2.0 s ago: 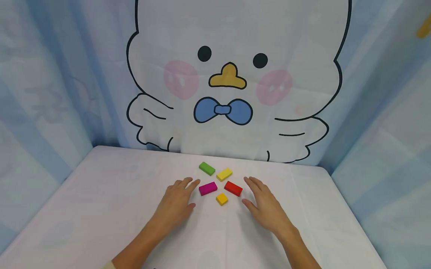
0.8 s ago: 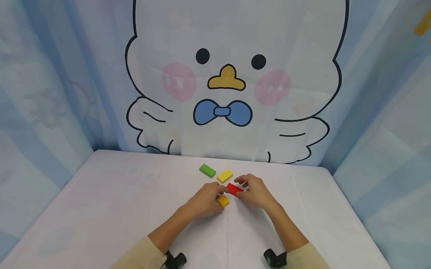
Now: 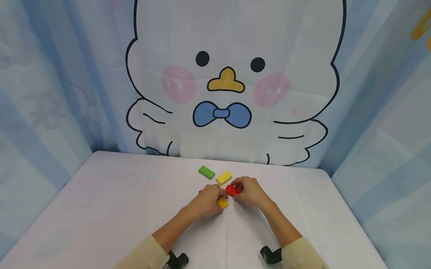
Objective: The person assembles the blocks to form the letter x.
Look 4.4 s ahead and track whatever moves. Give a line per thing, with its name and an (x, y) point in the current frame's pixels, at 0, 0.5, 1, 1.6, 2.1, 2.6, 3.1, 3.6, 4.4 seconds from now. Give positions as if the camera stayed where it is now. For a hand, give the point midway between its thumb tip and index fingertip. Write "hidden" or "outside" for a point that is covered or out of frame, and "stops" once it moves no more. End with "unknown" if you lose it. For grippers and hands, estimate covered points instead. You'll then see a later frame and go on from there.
yellow square block: (222, 203) (219, 211) (219, 215) stops
red rectangular block: (233, 191) (232, 191) (232, 190) (232, 191) (232, 190) (232, 191) (233, 193) (237, 196) (242, 211)
left hand: (226, 204) (224, 215) (224, 218) (216, 222) (219, 230) (217, 233) (217, 234) unknown
right hand: (233, 191) (232, 190) (233, 190) (233, 190) (233, 190) (233, 190) (234, 191) (238, 195) (243, 211)

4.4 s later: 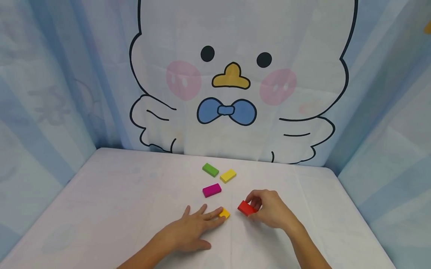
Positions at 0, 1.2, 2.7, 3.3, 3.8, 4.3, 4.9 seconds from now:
red rectangular block: (247, 209) (245, 225) (236, 226) stops
right hand: (248, 210) (247, 223) (237, 225) (236, 225) (235, 225) (237, 224) (238, 221)

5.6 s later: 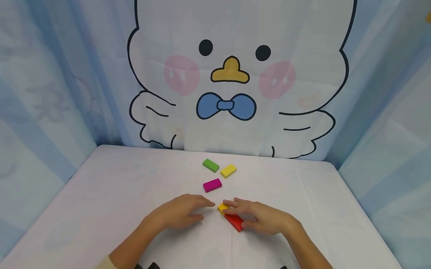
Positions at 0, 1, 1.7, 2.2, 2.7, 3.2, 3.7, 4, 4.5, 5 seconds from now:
magenta rectangular block: (212, 185) (212, 185) (212, 185) (212, 185) (212, 185) (214, 186) (213, 186) (212, 186) (211, 190) (208, 193)
left hand: (210, 212) (205, 200) (212, 187) (218, 186) (217, 186) (217, 187) (217, 187) (216, 187) (215, 191) (211, 194)

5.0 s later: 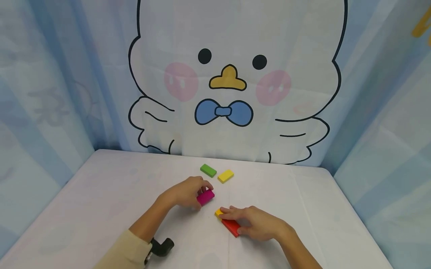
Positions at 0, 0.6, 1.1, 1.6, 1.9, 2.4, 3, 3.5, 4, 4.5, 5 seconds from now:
magenta rectangular block: (205, 197) (204, 206) (203, 212) (204, 219) (204, 219) (203, 221) (209, 222) stops
left hand: (209, 199) (209, 208) (207, 215) (208, 221) (209, 222) (206, 222) (210, 223) stops

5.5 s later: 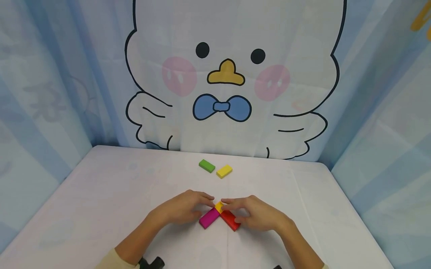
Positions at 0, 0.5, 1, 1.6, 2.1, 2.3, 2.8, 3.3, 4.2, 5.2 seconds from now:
yellow rectangular block: (224, 171) (224, 171) (224, 171) (224, 171) (224, 171) (224, 171) (224, 172) (224, 172) (225, 174) (229, 181)
left hand: (211, 212) (217, 215) stops
right hand: (229, 213) (233, 207) (233, 207) (234, 195) (234, 176) (232, 172) (227, 169) (225, 171) (226, 172) (230, 179)

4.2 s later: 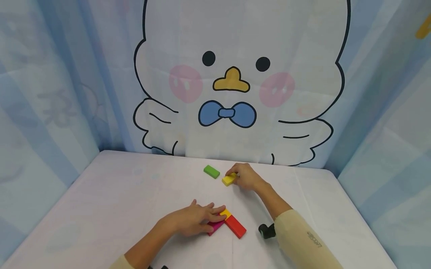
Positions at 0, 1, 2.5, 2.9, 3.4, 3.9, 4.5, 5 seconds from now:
yellow rectangular block: (230, 179) (234, 187) (234, 204) stops
right hand: (231, 178) (235, 185) (234, 202) (233, 204) (233, 205) (233, 206) (233, 204) (236, 215)

